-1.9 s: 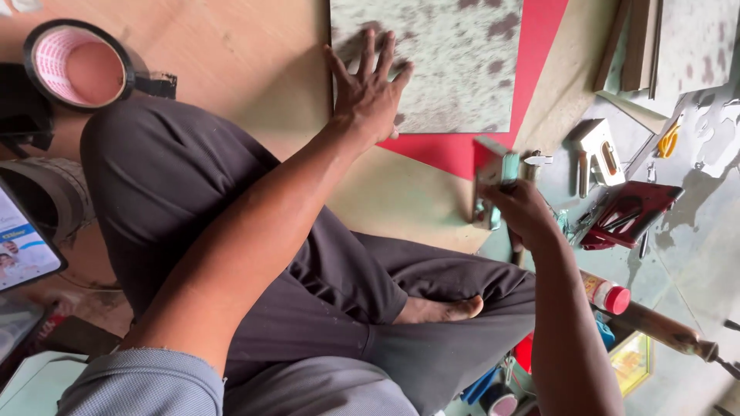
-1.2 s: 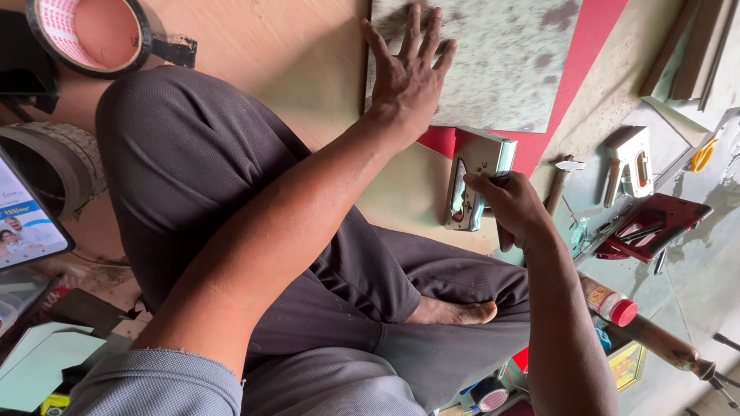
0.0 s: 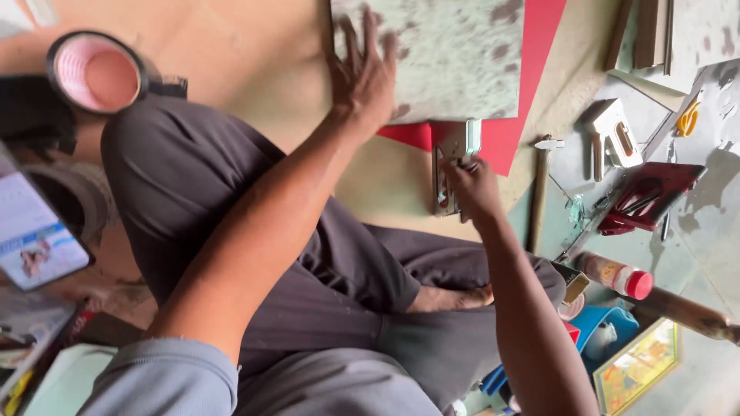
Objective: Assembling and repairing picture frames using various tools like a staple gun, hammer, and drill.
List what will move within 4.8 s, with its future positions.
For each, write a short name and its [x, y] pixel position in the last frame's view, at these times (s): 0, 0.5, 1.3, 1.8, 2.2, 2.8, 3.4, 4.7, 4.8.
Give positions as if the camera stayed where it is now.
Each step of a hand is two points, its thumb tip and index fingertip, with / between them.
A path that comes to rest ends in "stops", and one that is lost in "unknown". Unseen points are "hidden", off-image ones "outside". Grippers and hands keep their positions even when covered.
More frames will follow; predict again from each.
frame with white and brown speckled backing: [430, 52] [458, 65] [482, 55] [465, 79] [466, 81] [463, 80] [460, 77] [466, 86] [462, 77]
grey metal staple gun with red handle: [454, 162] [442, 194] [437, 136] [467, 185] [586, 202] stops
small hammer with wooden handle: [540, 191] [540, 191] [540, 191] [540, 191] [540, 191] [533, 179] [449, 155] [510, 133] [508, 129]
left hand: [381, 105]/[389, 27] [382, 99]/[377, 22] [382, 79]/[387, 31] [396, 124]/[398, 40] [399, 144]/[407, 45] [389, 155]/[405, 42] [387, 154]/[402, 41] [404, 137]/[395, 50] [405, 135]/[400, 44]
right hand: [447, 165]/[448, 181] [437, 195]/[440, 216] [426, 167]/[426, 181] [476, 201]/[470, 197] [580, 207]/[592, 208] [515, 202]/[543, 175] [458, 181]/[465, 151] [510, 170]/[527, 149] [497, 160]/[505, 145]

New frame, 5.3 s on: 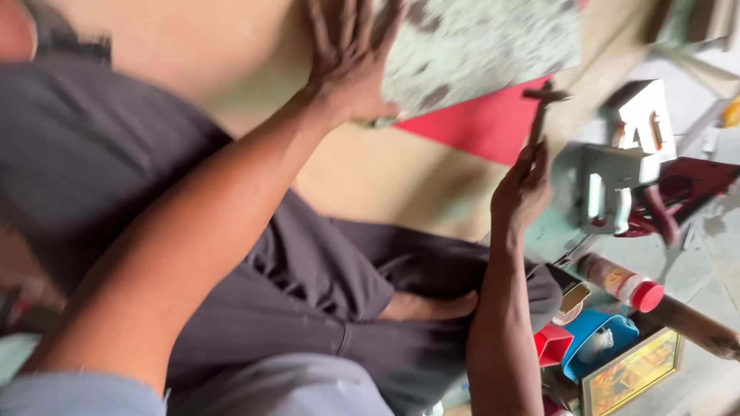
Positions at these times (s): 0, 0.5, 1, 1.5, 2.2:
frame with white and brown speckled backing: [474, 49] [464, 6] outside [483, 4] outside
small hammer with wooden handle: [538, 133] [717, 103] [673, 152] outside outside
left hand: [397, 122]/[397, 6] [398, 118]/outside [426, 97]/outside [433, 46]/outside [441, 44]/outside
right hand: [535, 149]/[550, 134] [589, 146]/[602, 123] [570, 150]/[602, 137] [548, 59]/[602, 46] outside

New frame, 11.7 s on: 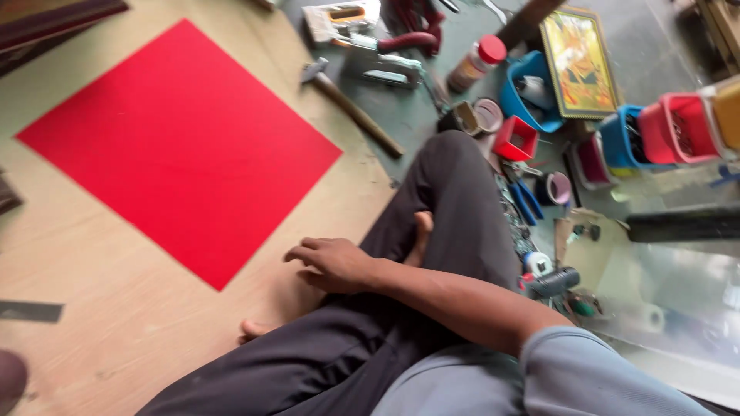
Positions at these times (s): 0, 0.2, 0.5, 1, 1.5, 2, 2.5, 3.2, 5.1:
grey picture frame with yellow backing: hidden hidden [74, 290] [236, 199] [174, 149] [190, 208] stops
teal cordless drill: [549, 283] [549, 283] [549, 283] [549, 283] [479, 303] [427, 318] [383, 330] [338, 336] outside
right hand: [304, 275]/[288, 257] [306, 285]/[289, 267] [321, 295]/[307, 276] [491, 246]/[492, 230] [470, 250]/[454, 230] unknown

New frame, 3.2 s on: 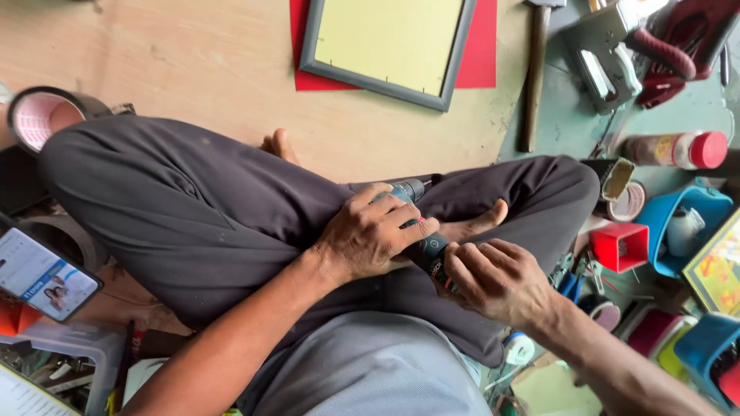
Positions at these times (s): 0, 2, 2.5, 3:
teal cordless drill: [407, 220] outside stops
black drill battery pack: [453, 272] hidden hidden [444, 171]
left hand: [425, 254]/[428, 221] outside outside [46, 32]/outside

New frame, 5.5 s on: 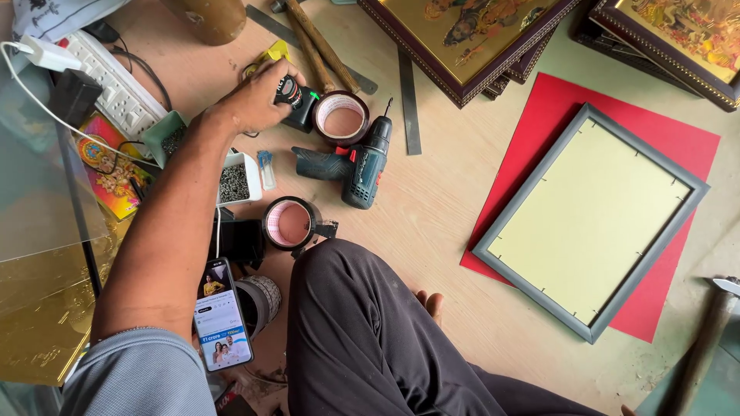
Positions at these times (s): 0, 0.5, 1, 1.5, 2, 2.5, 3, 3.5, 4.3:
grey picture frame with yellow backing: [590, 222] [590, 222] [590, 222] [621, 242] [605, 216] [587, 202] [594, 212] [593, 197] [597, 191]
black drill battery pack: [288, 91] [298, 91] [300, 88] stops
left hand: [289, 108]/[297, 82] [288, 51]/[291, 58] [299, 55]/[271, 35] [524, 281]/[513, 243] [504, 282]/[505, 228] [503, 285]/[499, 229] [499, 287]/[509, 228] [498, 275]/[508, 229] [512, 259]/[514, 224]

